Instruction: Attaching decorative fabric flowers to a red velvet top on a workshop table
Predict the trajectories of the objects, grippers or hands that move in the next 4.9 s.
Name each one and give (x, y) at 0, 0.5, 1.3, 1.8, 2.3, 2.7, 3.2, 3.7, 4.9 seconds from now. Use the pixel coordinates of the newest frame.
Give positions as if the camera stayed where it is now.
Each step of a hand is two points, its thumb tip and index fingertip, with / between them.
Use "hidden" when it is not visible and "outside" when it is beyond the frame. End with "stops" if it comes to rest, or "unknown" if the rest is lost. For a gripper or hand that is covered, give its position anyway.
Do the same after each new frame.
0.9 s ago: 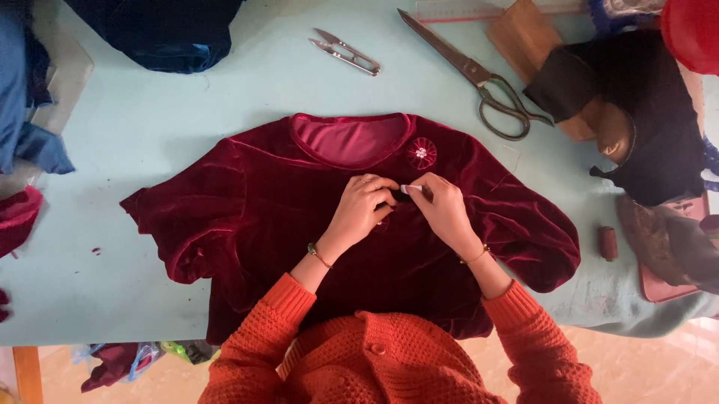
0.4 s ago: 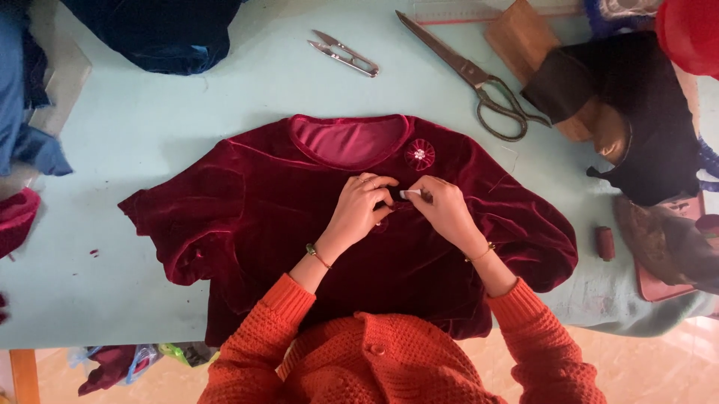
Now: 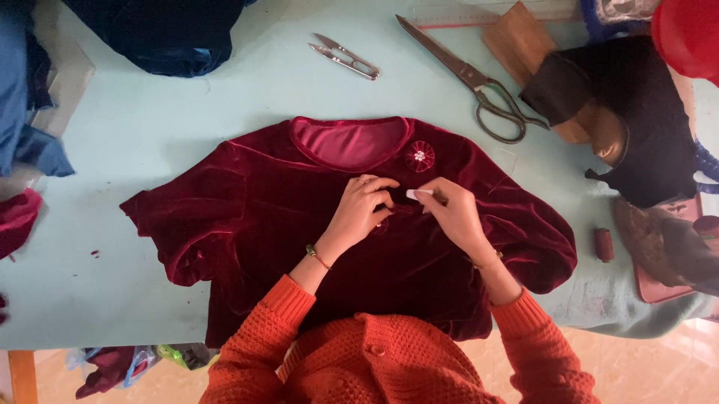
white tailor's chalk: (416, 194) (450, 231) (405, 284) (393, 303) (392, 306) (390, 306) (404, 293) (404, 240) (379, 227)
left hand: (391, 212)/(389, 209) (396, 206)/(390, 202) (368, 216)/(362, 208) (360, 249)/(358, 242) (374, 226)/(364, 224) (368, 224)/(362, 226) (373, 235)/(373, 226) (372, 231)/(371, 235) (363, 224)/(365, 224)
right hand: (416, 194)/(417, 196) (451, 230)/(452, 231) (408, 281)/(409, 279) (396, 298)/(394, 299) (395, 300)/(394, 301) (394, 300)/(394, 302) (407, 289)/(405, 288) (411, 238)/(409, 243) (383, 229)/(384, 233)

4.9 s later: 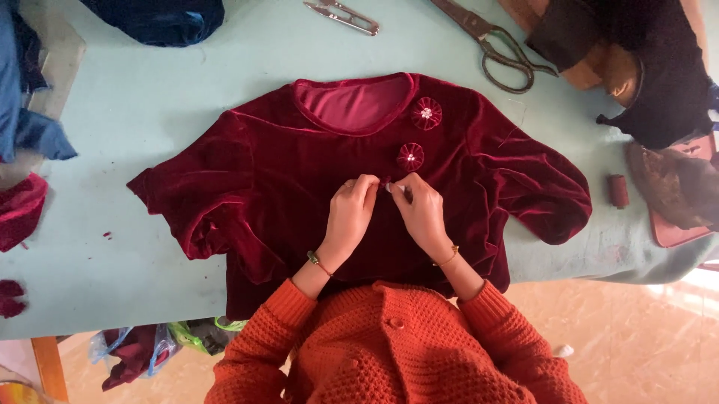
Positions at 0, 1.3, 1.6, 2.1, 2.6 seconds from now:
white tailor's chalk: (391, 187) (404, 254) (465, 210) (547, 124) hidden
left hand: (375, 185)/(377, 184) (375, 199)/(382, 191) (374, 186)/(377, 175) (394, 171)/(394, 156) (431, 182)/(433, 168)
right hand: (395, 189)/(397, 193) (407, 252)/(410, 251) (467, 207)/(471, 209) (556, 122)/(558, 118) (537, 115)/(533, 128)

